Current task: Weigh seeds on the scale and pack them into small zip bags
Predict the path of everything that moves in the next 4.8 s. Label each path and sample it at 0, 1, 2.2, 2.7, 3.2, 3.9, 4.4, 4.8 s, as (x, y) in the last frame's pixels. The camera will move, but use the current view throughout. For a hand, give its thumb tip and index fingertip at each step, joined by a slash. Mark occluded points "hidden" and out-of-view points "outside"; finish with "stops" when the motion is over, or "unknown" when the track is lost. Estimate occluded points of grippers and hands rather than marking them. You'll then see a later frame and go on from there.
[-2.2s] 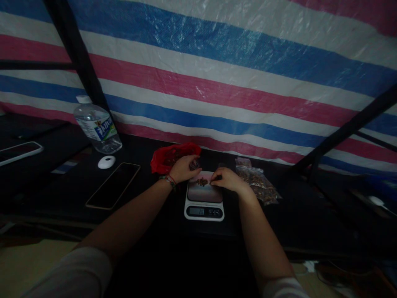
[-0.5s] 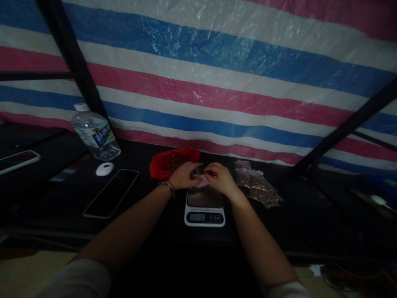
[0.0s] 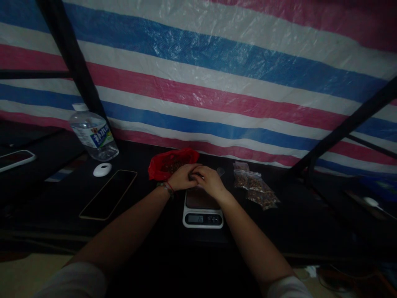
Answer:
small clear zip bag of seeds: hidden hidden (176, 165) (181, 168) (181, 166) (182, 163) (195, 178) (190, 168)
right hand: (194, 175)/(192, 175) (191, 163)/(182, 162) (204, 176)/(200, 174) (193, 184)/(186, 185) (197, 192)/(193, 190) (199, 191)/(195, 192) (199, 178)/(196, 178) (201, 177)/(196, 176)

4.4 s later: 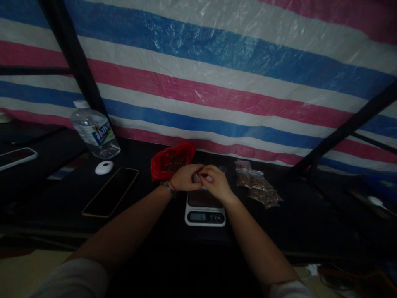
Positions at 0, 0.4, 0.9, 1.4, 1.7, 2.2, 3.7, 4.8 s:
small clear zip bag of seeds: (197, 176) (192, 166) (191, 166) (196, 174) (194, 172) (195, 172) (194, 171) (193, 166)
left hand: (202, 183)/(208, 173) (198, 172)/(200, 161) (197, 171)/(198, 159) (201, 181)/(204, 170) (200, 179)/(202, 168) (201, 179)/(202, 168) (200, 178)/(202, 167) (199, 171)/(197, 162)
right hand: (201, 177)/(198, 176) (204, 175)/(198, 174) (197, 182)/(195, 182) (209, 173)/(205, 173) (209, 186)/(209, 186) (209, 181)/(207, 180) (211, 187)/(210, 188) (199, 154)/(194, 153)

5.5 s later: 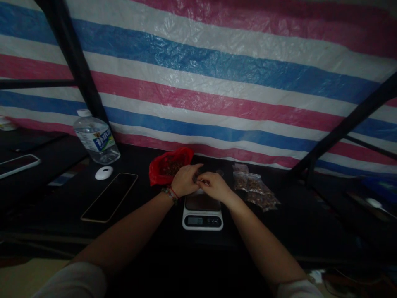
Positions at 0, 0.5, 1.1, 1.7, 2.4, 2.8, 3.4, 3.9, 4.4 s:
small clear zip bag of seeds: (197, 176) (200, 174) (203, 177) (204, 183) (205, 182) (205, 185) (203, 189) (203, 190) (207, 185)
left hand: (202, 182)/(203, 165) (203, 183)/(205, 173) (205, 182)/(206, 180) (203, 177)/(202, 178) (200, 173)/(199, 173) (201, 175)/(200, 175) (203, 177)/(202, 178) (203, 178)/(202, 178) (200, 174)/(199, 176)
right hand: (200, 182)/(197, 183) (211, 172)/(207, 171) (209, 177)/(207, 175) (209, 175)/(208, 175) (211, 173)/(211, 174) (210, 174)/(209, 174) (206, 178)/(205, 177) (206, 178)/(205, 178) (213, 172)/(211, 176)

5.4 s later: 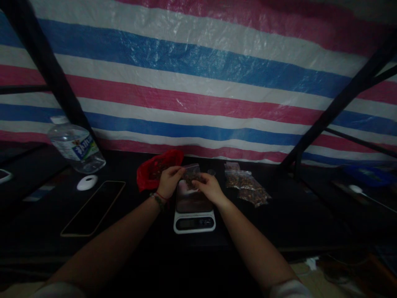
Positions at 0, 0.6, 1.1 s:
small clear zip bag of seeds: (192, 175) (192, 172) (222, 157)
left hand: (185, 170)/(186, 170) (191, 176)/(191, 172) (181, 168)/(180, 163)
right hand: (192, 182)/(192, 177) (197, 177)/(195, 179) (226, 161)/(225, 163)

